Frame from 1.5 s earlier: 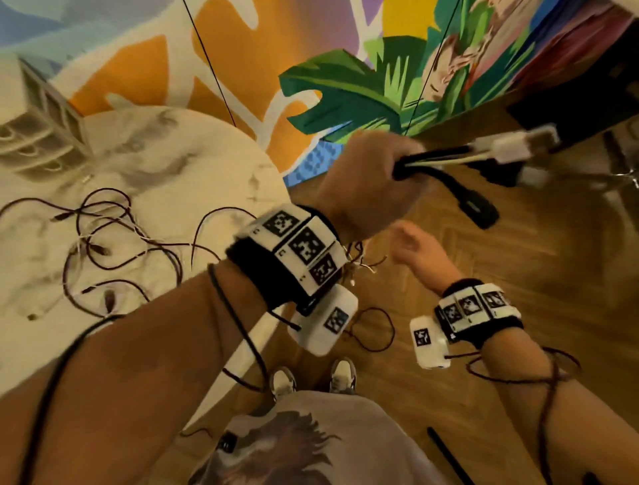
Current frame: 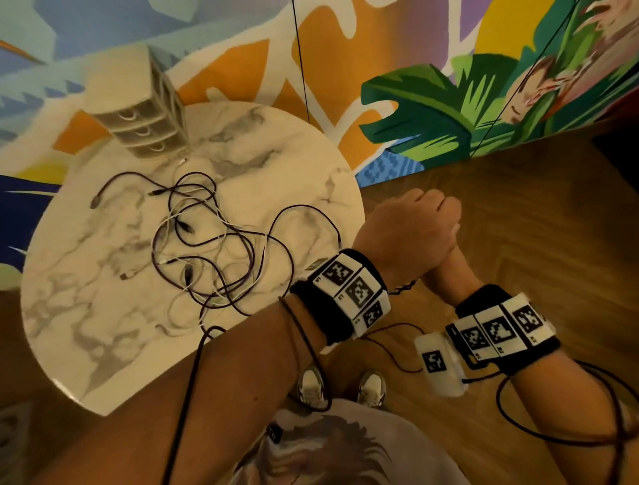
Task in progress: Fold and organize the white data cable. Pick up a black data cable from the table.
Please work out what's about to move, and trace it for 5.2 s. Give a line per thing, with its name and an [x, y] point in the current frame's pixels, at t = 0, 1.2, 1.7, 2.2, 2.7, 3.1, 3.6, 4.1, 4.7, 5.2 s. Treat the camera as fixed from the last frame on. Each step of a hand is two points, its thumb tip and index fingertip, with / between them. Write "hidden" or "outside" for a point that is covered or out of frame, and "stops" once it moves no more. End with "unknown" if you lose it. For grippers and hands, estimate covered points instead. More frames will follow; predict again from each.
bundle of black and white cables: [404, 288] [415, 267] [412, 277] [390, 280] [381, 256] [360, 270] [404, 240] [318, 258] [367, 258] [397, 260]
black data cable: [295, 207] [295, 207] [295, 207] [303, 222] [319, 238] [312, 272] [319, 256] [344, 243] [317, 261] [343, 250]
left hand: [452, 221]/[437, 224] [349, 225]/[354, 221] [332, 250]/[334, 244] [335, 271]/[329, 271] [360, 288]/[350, 285] [292, 270]/[286, 275] [280, 277]/[272, 284] [311, 270]/[302, 276] [308, 250]/[290, 279] [322, 237]/[314, 238]
right hand: [409, 245]/[395, 243] [395, 265]/[404, 283] [393, 270]/[391, 308] [372, 275]/[372, 309] [357, 254]/[357, 276] [339, 273]/[341, 293] [382, 244]/[384, 255] [306, 262]/[302, 278] [360, 264]/[357, 270] [386, 265]/[385, 282]

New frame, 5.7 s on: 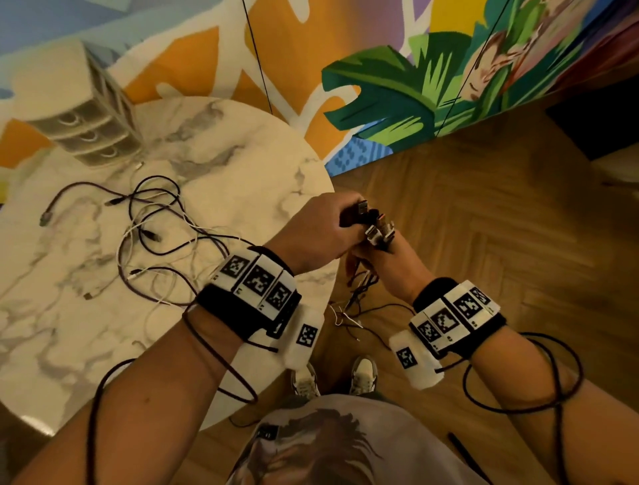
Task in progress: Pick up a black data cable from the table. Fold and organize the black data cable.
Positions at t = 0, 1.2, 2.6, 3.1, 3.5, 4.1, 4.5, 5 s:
bundle of black and white cables: [377, 235] [360, 185] [399, 221] [398, 210] [372, 293] [359, 243] [342, 264] [316, 271]
black data cable: [200, 237] [200, 237] [200, 237] [200, 237] [200, 237] [200, 237] [256, 262] [248, 228]
left hand: [364, 226]/[366, 225] [380, 198]/[374, 225] [409, 250]/[417, 247] [365, 208]/[352, 211] [416, 205]/[410, 201] [331, 228]/[328, 224] [234, 355]/[227, 339] [276, 289]/[268, 289]
right hand: [351, 240]/[342, 252] [356, 213]/[339, 236] [373, 249]/[353, 222] [370, 200]/[355, 230] [363, 235]/[353, 237] [328, 252]/[345, 275] [316, 270]/[343, 299] [287, 285]/[274, 296]

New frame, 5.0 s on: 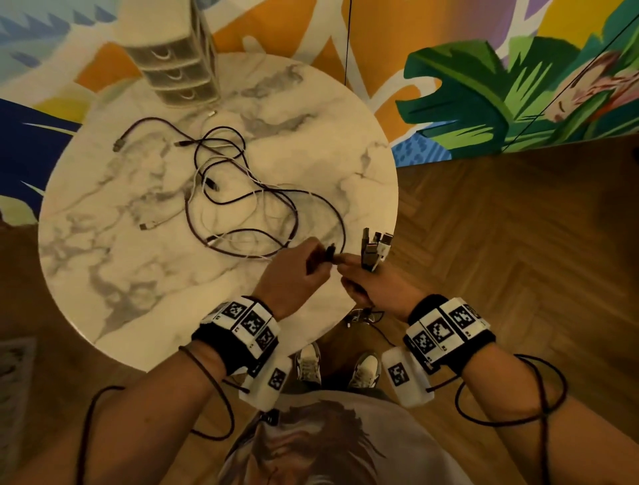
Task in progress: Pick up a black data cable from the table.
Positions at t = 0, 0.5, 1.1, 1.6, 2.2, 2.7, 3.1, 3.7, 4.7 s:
bundle of black and white cables: [374, 255] [385, 233] [433, 231] [320, 241] [374, 217] [343, 200] [420, 205] [285, 228] [357, 188]
black data cable: [315, 197] [328, 198] [308, 186] [320, 207] [310, 239] [293, 229] [313, 221] [338, 212] [298, 232]
left hand: [330, 263]/[322, 261] [337, 280]/[337, 275] [279, 222]/[271, 232] [310, 271]/[308, 272] [281, 247]/[277, 248] [264, 243]/[264, 238] [258, 240]/[256, 233] [271, 247]/[273, 250] [232, 266]/[238, 261]
right hand: [342, 262]/[327, 269] [352, 234]/[345, 252] [410, 227]/[397, 252] [314, 249]/[326, 262] [357, 218]/[349, 216] [326, 206]/[343, 231] [396, 206]/[405, 230] [285, 237]/[291, 231] [342, 193]/[351, 223]

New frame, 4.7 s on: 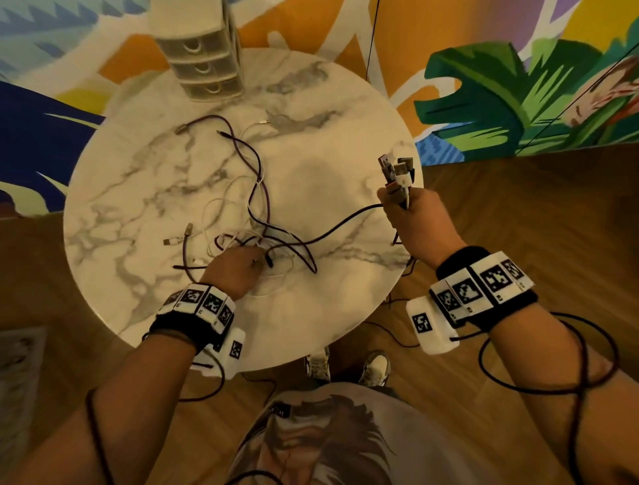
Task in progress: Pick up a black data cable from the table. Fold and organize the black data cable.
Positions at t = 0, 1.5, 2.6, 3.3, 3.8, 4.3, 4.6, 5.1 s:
bundle of black and white cables: [398, 185] [497, 165] [481, 210] [566, 175] [591, 158] [527, 209] [519, 212] [595, 173]
black data cable: [334, 228] [424, 263] [466, 178] hidden hidden hidden hidden hidden
left hand: [261, 261]/[265, 256] [376, 298]/[381, 290] [480, 183]/[469, 195] [523, 220]/[541, 199] [624, 167]/[591, 185] outside outside [595, 204]/[594, 210]
right hand: [383, 190]/[390, 221] [479, 160]/[466, 182] [437, 214]/[441, 229] [540, 143]/[506, 137] [464, 250]/[488, 265] [489, 279]/[489, 291] [497, 285]/[506, 297] [611, 179]/[560, 166]

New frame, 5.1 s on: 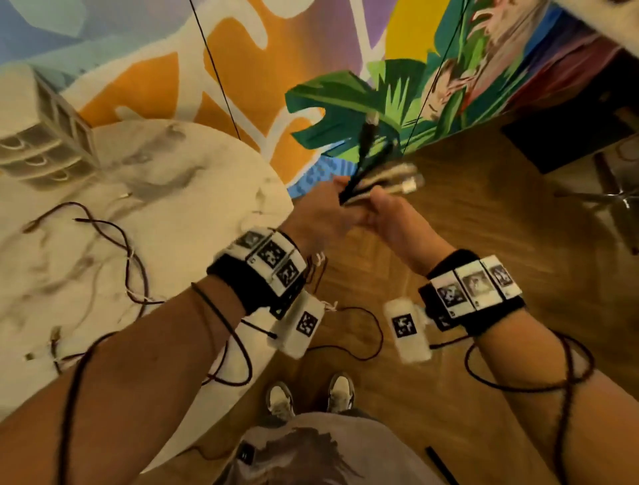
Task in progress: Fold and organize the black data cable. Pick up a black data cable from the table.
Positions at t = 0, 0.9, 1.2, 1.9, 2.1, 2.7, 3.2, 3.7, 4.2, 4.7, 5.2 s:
bundle of black and white cables: [357, 188] [320, 295] [313, 306] [253, 297] [235, 296] [243, 248] [237, 303] [224, 261] [241, 229] [233, 279] [219, 259]
black data cable: [129, 280] [129, 280] [129, 280] [128, 316] [79, 326] [129, 269] [94, 344] [138, 328] [64, 272] [114, 321] [123, 303]
left hand: [374, 210]/[372, 216] [351, 218]/[339, 193] [320, 240]/[315, 217] [180, 369]/[181, 365] [197, 355]/[195, 347] [135, 378]/[139, 371] [152, 246]/[176, 263] [200, 322]/[200, 324] [144, 308]/[142, 314] [110, 260]/[128, 262] [152, 260]/[169, 265]
right hand: [356, 194]/[333, 188] [273, 236]/[265, 240] [281, 263]/[271, 262] [228, 300]/[230, 340] [208, 300]/[205, 334] [214, 250]/[214, 273] [211, 317]/[219, 343] [207, 277]/[223, 292] [218, 242]/[234, 261] [210, 300]/[233, 316] [201, 273]/[210, 293]

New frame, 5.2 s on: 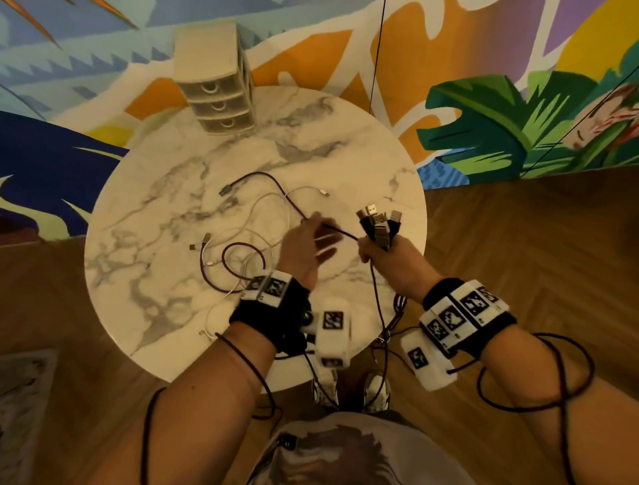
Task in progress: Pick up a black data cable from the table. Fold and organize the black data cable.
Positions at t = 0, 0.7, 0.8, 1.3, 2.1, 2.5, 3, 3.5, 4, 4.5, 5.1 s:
bundle of black and white cables: [381, 232] [409, 251] [409, 251] [428, 225] [439, 208] [448, 214] [477, 225] [538, 244] [520, 225] hidden hidden
black data cable: [359, 245] [377, 243] [377, 242] [409, 234] [412, 275] [341, 367] [352, 375] [476, 394] hidden hidden hidden
left hand: [319, 215]/[334, 224] [336, 172]/[346, 175] [332, 161]/[340, 167] [368, 180]/[377, 185] [430, 187]/[433, 174] [309, 328]/[313, 320] [310, 346]/[306, 340] [413, 373]/[405, 350] [537, 242]/[522, 266] unknown
right hand: [359, 240]/[364, 261] [386, 256]/[397, 280] [387, 257]/[396, 281] [405, 234]/[392, 247] [396, 206]/[400, 219] [417, 200]/[425, 238] [445, 210]/[459, 242] [502, 220]/[517, 255] [497, 255]/[473, 258] unknown

